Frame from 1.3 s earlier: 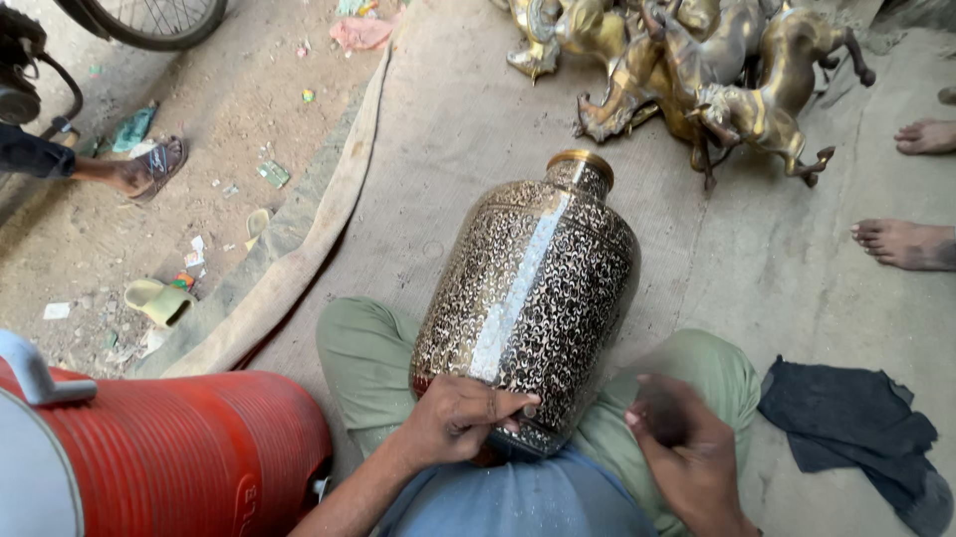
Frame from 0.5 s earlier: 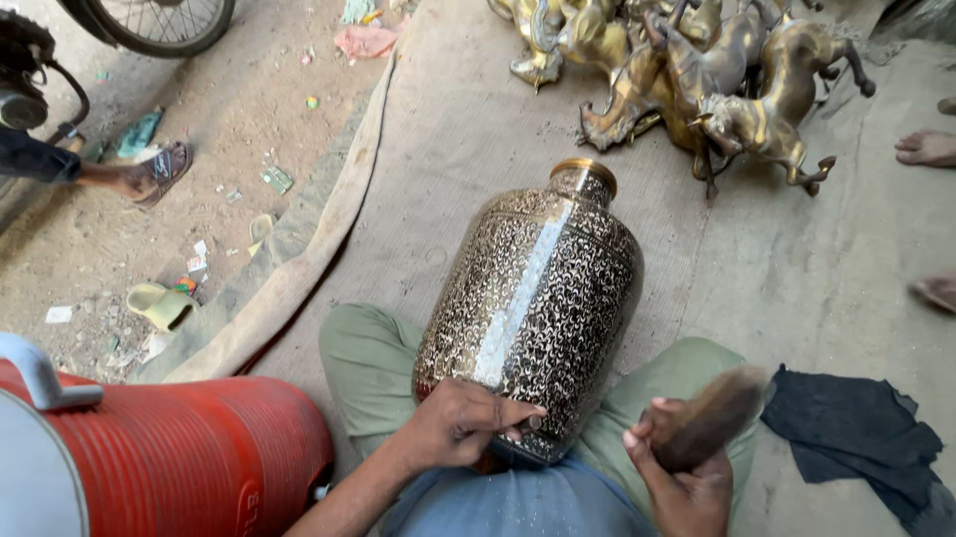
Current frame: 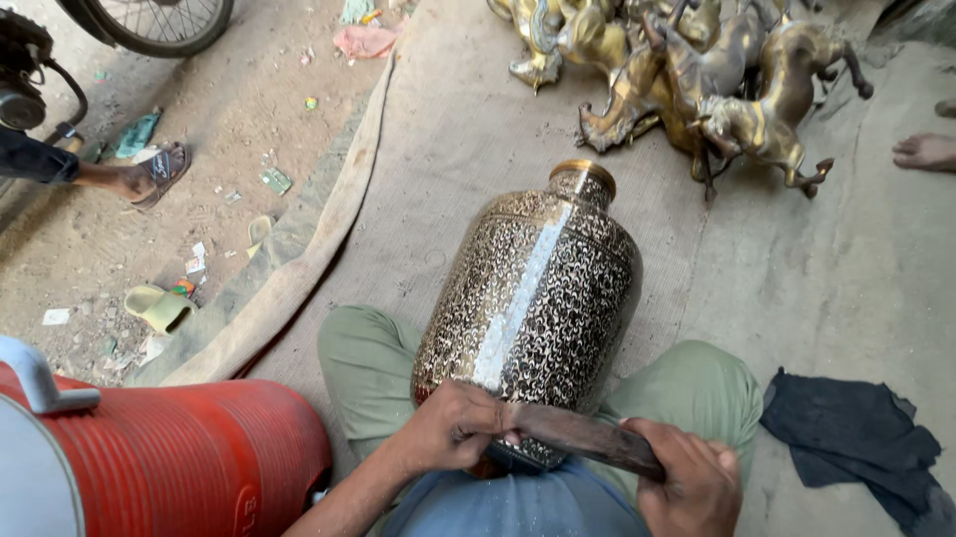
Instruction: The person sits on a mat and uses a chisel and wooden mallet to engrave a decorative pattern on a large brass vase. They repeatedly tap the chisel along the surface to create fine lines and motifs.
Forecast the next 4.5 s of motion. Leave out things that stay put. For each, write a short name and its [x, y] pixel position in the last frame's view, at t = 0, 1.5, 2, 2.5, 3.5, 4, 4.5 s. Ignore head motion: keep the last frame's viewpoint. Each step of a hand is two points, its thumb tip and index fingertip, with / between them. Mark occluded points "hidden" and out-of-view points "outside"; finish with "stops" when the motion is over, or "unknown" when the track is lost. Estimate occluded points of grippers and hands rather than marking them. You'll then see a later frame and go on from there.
small metal chisel: [511, 428] [555, 429] stops
dark wooden mallet stick: [597, 439] [621, 414] [627, 448] [733, 473] [740, 455] [622, 439] [708, 450]
left hand: [498, 424]/[531, 427] [511, 431]/[552, 430] [502, 433]/[556, 430] [506, 430]/[558, 432] [527, 442]/[530, 433] [525, 440]/[539, 432] [523, 435]/[545, 437]
right hand: [637, 465]/[624, 425] [650, 459]/[648, 419] [634, 472]/[637, 439] [634, 462]/[665, 434] [643, 452]/[671, 425] [637, 466]/[634, 430] [633, 436]/[656, 421]

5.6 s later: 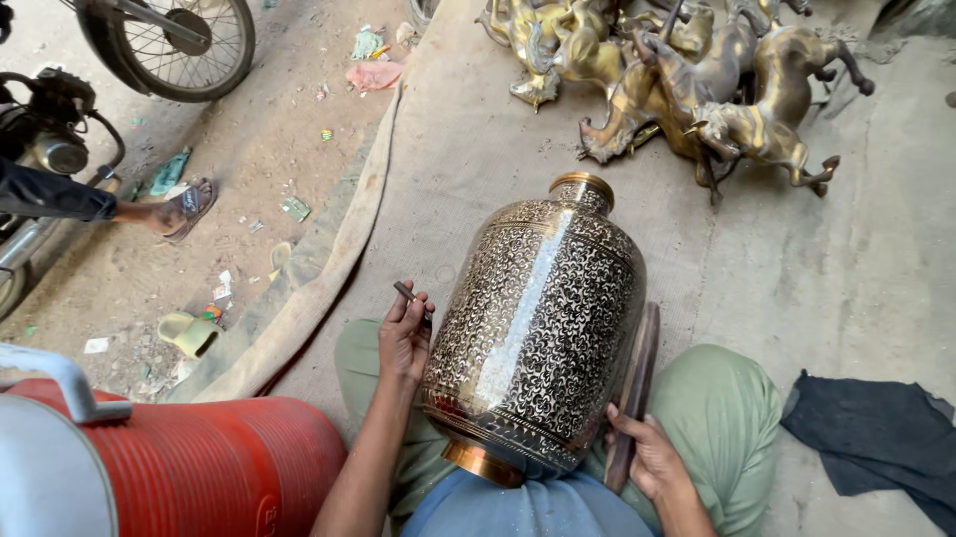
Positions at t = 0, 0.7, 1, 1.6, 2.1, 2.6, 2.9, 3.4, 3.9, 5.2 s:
small metal chisel: [412, 301] [497, 392] [496, 392] [494, 399] [495, 403] [490, 417] [496, 404] [502, 399] [502, 394] [490, 394]
dark wooden mallet stick: [633, 395] [593, 358] [562, 360] [554, 369] [595, 341] [569, 390] [578, 368] [585, 369] [581, 357] [553, 341]
left hand: [421, 289]/[413, 264] [482, 408]/[504, 376] [490, 404]/[505, 377] [490, 413]/[506, 390] [480, 415]/[504, 391] [484, 419]/[503, 410] [478, 419]/[507, 390] [481, 418]/[512, 384] [492, 407]/[511, 375] [497, 408]/[489, 373]
right hand: [601, 396]/[605, 393] [647, 384]/[634, 343] [642, 375]/[592, 334] [621, 382]/[584, 344] [603, 384]/[600, 351] [632, 397]/[594, 353] [630, 400]/[602, 349] [636, 398]/[600, 355] [643, 377]/[602, 335] [626, 345]/[568, 308]

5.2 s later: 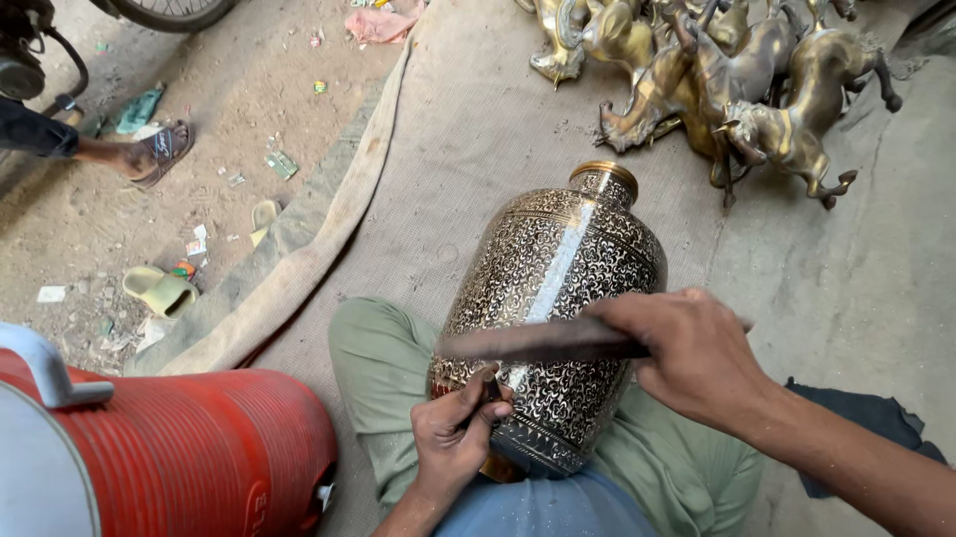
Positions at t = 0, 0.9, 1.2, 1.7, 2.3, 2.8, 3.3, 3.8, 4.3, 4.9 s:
small metal chisel: [491, 386] [496, 388] [497, 397] [497, 383] [526, 414] [524, 417] stops
dark wooden mallet stick: [568, 340] [594, 312] [583, 360] [584, 312] [610, 342] [585, 421] [597, 411] [610, 394] [610, 402] [633, 393]
left hand: [497, 401]/[494, 366] [501, 402]/[499, 368] [508, 403]/[512, 387] [500, 394]/[496, 358] [521, 427]/[530, 380] [507, 445]/[534, 432] [503, 439]/[529, 433] [501, 438]/[523, 409] [497, 436]/[527, 403] [502, 440]/[527, 412]
right hand: [643, 350]/[587, 308] [618, 366]/[608, 339] [653, 359]/[612, 330] [630, 339]/[609, 298] [675, 374]/[649, 336] [661, 432]/[627, 387] [679, 414]/[640, 376] [668, 428]/[637, 373] [672, 438]/[639, 369] [656, 440]/[653, 371]

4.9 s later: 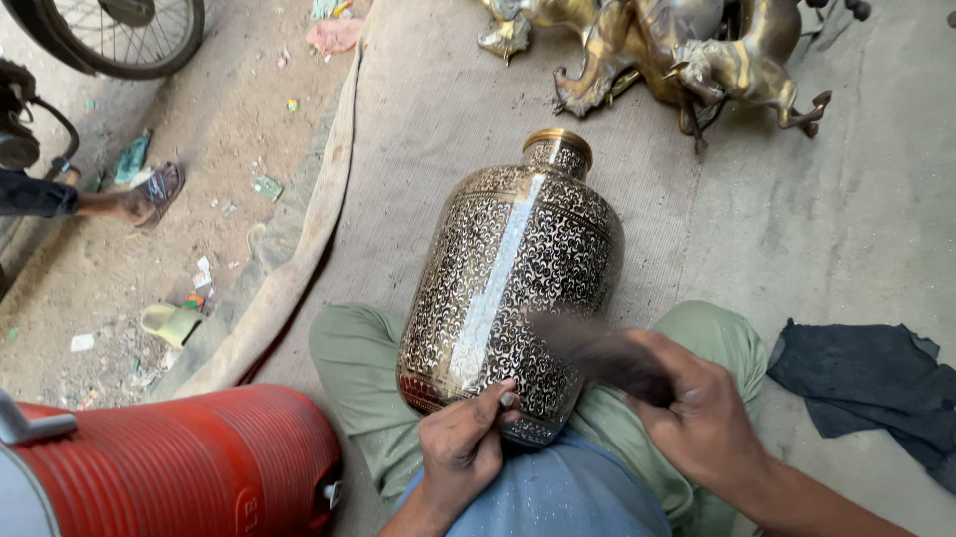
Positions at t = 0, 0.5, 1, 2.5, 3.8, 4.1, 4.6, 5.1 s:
dark wooden mallet stick: [606, 355] [651, 298] [605, 304] [561, 365] [573, 349] [592, 301] [554, 359] [567, 364]
left hand: [489, 419]/[506, 388] [478, 419]/[496, 377] [484, 410]/[491, 371] [485, 419]/[502, 387] [490, 406]/[494, 378] [485, 414]/[493, 372] [490, 411]/[498, 386] [505, 401]/[505, 386]
right hand: [636, 398]/[622, 330] [626, 361]/[621, 307] [645, 337]/[619, 276] [655, 375]/[589, 321] [644, 341]/[587, 314] [607, 341]/[593, 302] [645, 351]/[589, 314] [650, 355]/[596, 327]

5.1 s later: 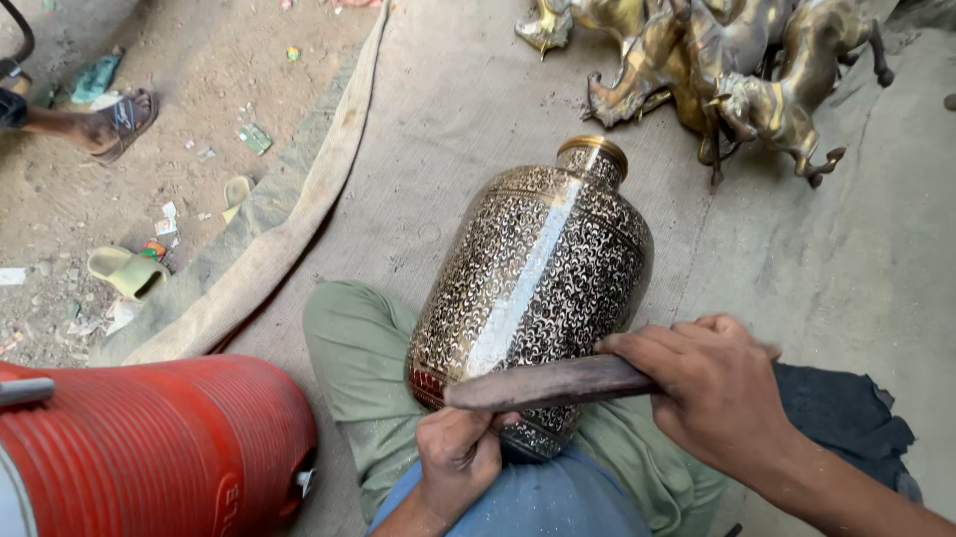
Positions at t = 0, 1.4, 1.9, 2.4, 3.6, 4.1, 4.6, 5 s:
small metal chisel: [496, 418] [496, 392] [500, 390] [499, 394] [490, 391] [485, 381] stops
dark wooden mallet stick: [575, 380] [565, 334] [622, 289] [579, 358] [564, 337] [560, 309] [567, 290] [542, 319]
left hand: [502, 407]/[507, 393] [488, 412]/[499, 367] [490, 413]/[501, 376] [487, 412]/[502, 380] [491, 398]/[495, 381] [491, 396]/[485, 356] [492, 394]/[486, 359] [485, 392]/[478, 369]
right hand: [659, 382]/[612, 348] [646, 341]/[597, 299] [621, 347]/[611, 309] [667, 364]/[619, 327] [632, 334]/[581, 304] [632, 335]/[593, 275] [602, 336]/[592, 285] [618, 352]/[580, 290]

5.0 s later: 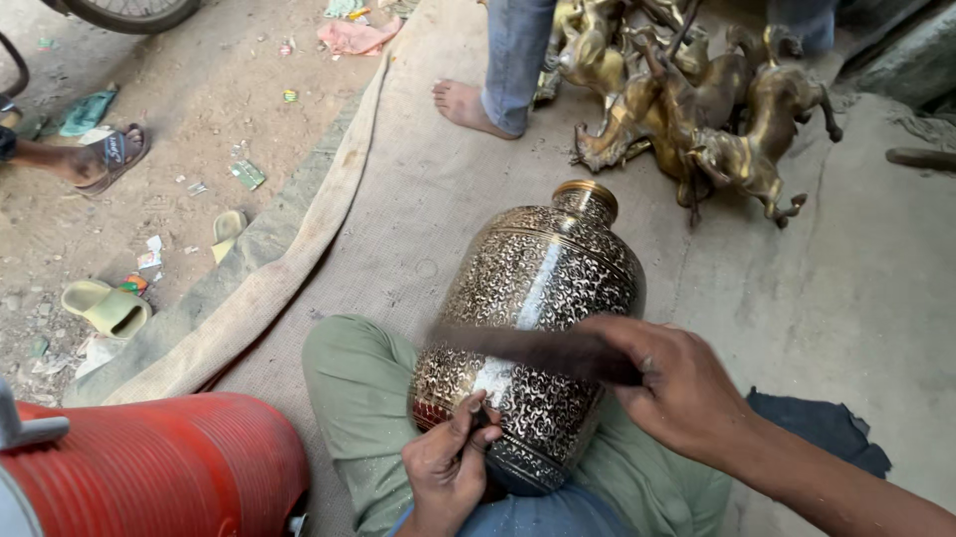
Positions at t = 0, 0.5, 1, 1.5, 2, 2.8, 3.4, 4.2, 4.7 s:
engraved black and brass vase: [529, 339] [529, 339] [537, 337] [550, 347] stops
small metal chisel: [480, 415] [393, 347] [398, 329] [502, 368] [525, 392] [508, 399] [493, 408] [502, 405] [521, 399]
dark wooden mallet stick: [545, 352] [597, 357] [631, 388] [690, 408] [602, 371] [592, 407] [581, 423] [583, 422] [601, 400]
left hand: [486, 426]/[479, 403] [417, 358]/[396, 324] [401, 317]/[393, 289] [500, 389]/[509, 359] [518, 413]/[548, 378] [502, 407]/[523, 404] [490, 413]/[509, 414] [497, 415]/[511, 416] [508, 415]/[535, 395]
right hand: [619, 384]/[581, 324] [607, 395]/[625, 359] [595, 396]/[599, 396] [637, 431]/[660, 408] [622, 430]/[633, 382] [638, 447]/[642, 396] [636, 459]/[637, 410] [634, 458]/[623, 417] [646, 444]/[641, 407]

